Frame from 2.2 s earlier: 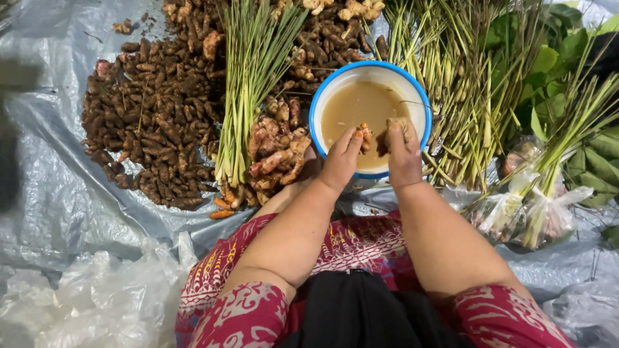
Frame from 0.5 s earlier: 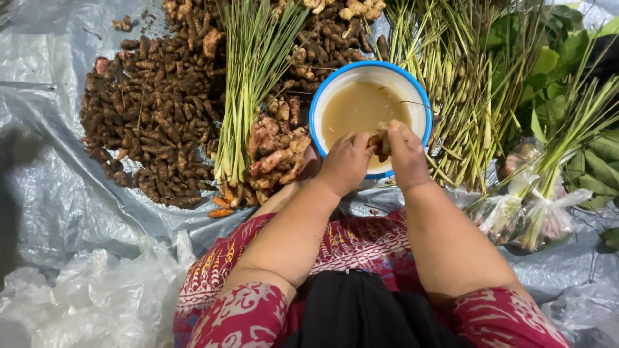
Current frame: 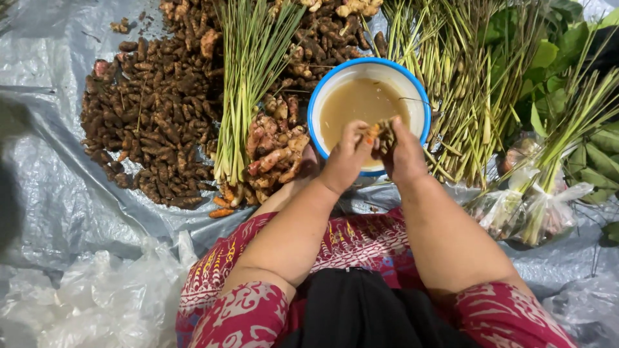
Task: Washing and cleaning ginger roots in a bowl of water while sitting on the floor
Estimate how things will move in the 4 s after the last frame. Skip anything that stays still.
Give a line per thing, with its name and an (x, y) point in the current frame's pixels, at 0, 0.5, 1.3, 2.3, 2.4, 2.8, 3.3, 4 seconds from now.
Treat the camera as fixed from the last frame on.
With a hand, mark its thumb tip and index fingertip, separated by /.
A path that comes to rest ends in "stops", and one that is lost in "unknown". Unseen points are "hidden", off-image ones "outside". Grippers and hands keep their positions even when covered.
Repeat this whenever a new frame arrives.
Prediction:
worn brownish scrubbing sponge: (386, 132) (387, 132) (391, 131) (401, 122) (399, 123) (399, 121) (397, 123) (395, 126)
small orange turmeric root: (372, 133) (367, 146) (377, 147) (384, 140) (368, 152) (360, 154) (335, 152) hidden
left hand: (373, 138)/(369, 127) (372, 135)/(373, 135) (384, 147)/(381, 150) (379, 144)/(374, 131) (362, 160)/(363, 148) (356, 157)/(355, 148) (335, 163)/(329, 151) (252, 153)/(253, 145)
right hand: (395, 119)/(379, 129) (376, 130)/(374, 136) (389, 122)/(384, 136) (390, 118)/(389, 119) stops

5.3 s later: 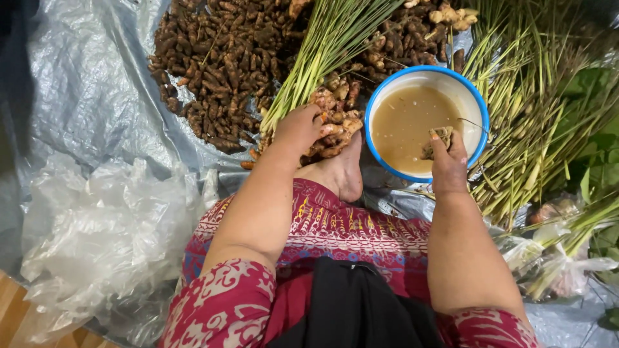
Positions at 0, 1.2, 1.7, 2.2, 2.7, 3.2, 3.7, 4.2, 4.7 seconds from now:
left hand: (321, 120)/(320, 116) (230, 144)/(229, 146) (245, 147)/(238, 153) (254, 146)/(252, 154) (249, 131)/(250, 136) (244, 117)/(250, 113) (245, 117)/(255, 107) (247, 121)/(260, 108) (238, 110)/(238, 102)

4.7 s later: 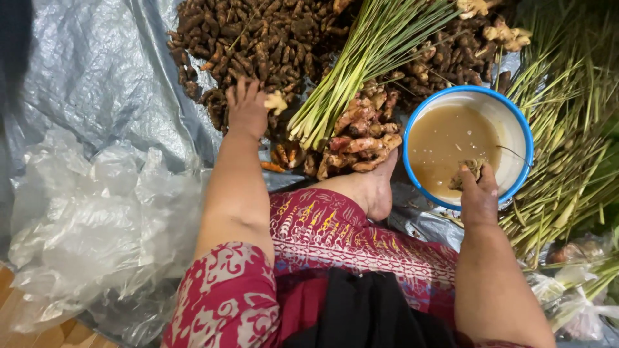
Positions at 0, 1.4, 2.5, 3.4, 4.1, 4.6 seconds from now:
worn brownish scrubbing sponge: (470, 170) (466, 190) (447, 181) (471, 178) (468, 180) (465, 180)
pale yellow ginger piece: (276, 102) (435, 180) (454, 206) (448, 194) (418, 140) (401, 119)
left hand: (265, 109)/(265, 99) (452, 203)/(448, 184) (456, 213)/(473, 201) (445, 204)/(439, 195) (407, 153)/(411, 138) (396, 117)/(407, 100)
right hand: (466, 167)/(469, 163) (456, 190)/(457, 178) (464, 179)/(436, 176) (467, 171)/(463, 167) (471, 168)/(457, 168) (471, 168)/(459, 166)

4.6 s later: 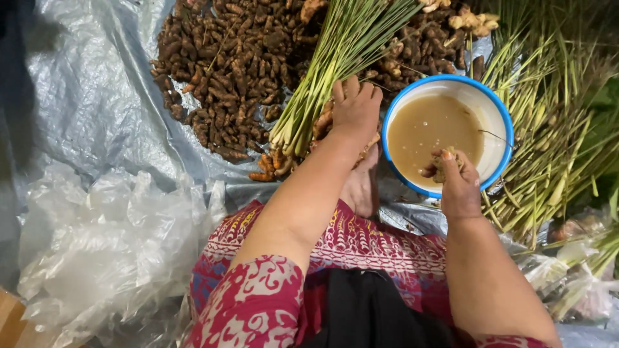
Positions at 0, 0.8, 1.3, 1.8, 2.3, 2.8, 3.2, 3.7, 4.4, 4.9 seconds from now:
worn brownish scrubbing sponge: (443, 164) (448, 166) (445, 166) (444, 163) (443, 161) (440, 158) (439, 159) (463, 144) (439, 150) (438, 142)
pale yellow ginger piece: (376, 114) (353, 90) stops
slender brown-skinned turmeric root: hidden hidden hidden hidden hidden (247, 65) (253, 50) (414, 136) (426, 162) (422, 153)
left hand: (371, 112)/(378, 94) (271, 75)/(280, 84) (256, 106)/(264, 83) (265, 89)/(294, 65) (255, 63)/(252, 55) (245, 67)/(252, 60) (252, 54)/(258, 50) (414, 126)/(420, 136) (428, 163)/(428, 156) (412, 162)/(409, 155)
right hand: (447, 152)/(436, 152) (454, 154)/(440, 155) (453, 154)/(442, 155) (452, 153)/(441, 151) (450, 149)/(438, 149) (448, 146)/(435, 148) (441, 145)/(437, 146) (463, 161)/(464, 133) (440, 141)/(431, 146) (432, 163)/(428, 172)

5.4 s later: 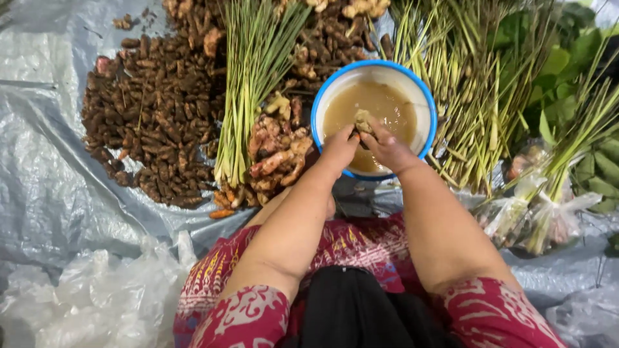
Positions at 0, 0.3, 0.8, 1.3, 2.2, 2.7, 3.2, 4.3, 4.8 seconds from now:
worn brownish scrubbing sponge: (364, 122) (377, 123) (373, 123) (377, 124) (372, 124) (390, 116) (383, 121) (386, 120) (379, 116)
slender brown-skinned turmeric root: (355, 136) (370, 142) (362, 130) (359, 130) (356, 131) (370, 132) (372, 138) (378, 134) (373, 130)
left hand: (359, 133)/(359, 125) (371, 141)/(370, 132) (360, 134)/(362, 121) (363, 128)/(363, 116) (359, 139)/(357, 120) (372, 139)/(373, 118) (372, 144)/(376, 130) (377, 139)/(375, 130) (373, 130)/(372, 135)
right hand: (359, 132)/(361, 116) (371, 120)/(369, 121) (365, 123)/(365, 121) (373, 122)/(373, 115) (364, 126)/(366, 120) (386, 109)/(390, 113) (377, 118)/(380, 123) (381, 122)/(375, 120) (388, 120)/(380, 107)

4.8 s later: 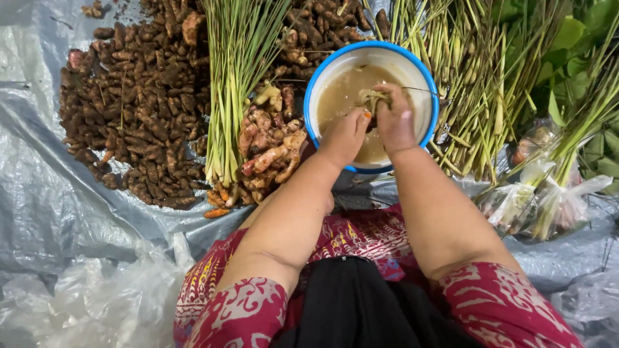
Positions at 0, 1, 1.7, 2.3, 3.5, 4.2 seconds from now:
worn brownish scrubbing sponge: (374, 100) (371, 111) (391, 102) (381, 104) hidden (367, 107)
left hand: (369, 116)/(367, 120) (358, 110)/(360, 122) (371, 122)/(362, 118) (366, 113)/(364, 110) (354, 126)/(348, 123) (356, 117)/(356, 108)
right hand: (384, 103)/(375, 89) (364, 107)/(357, 97) (400, 103)/(391, 103) (384, 100)/(373, 97) (373, 130)/(376, 115) (360, 107)/(362, 98)

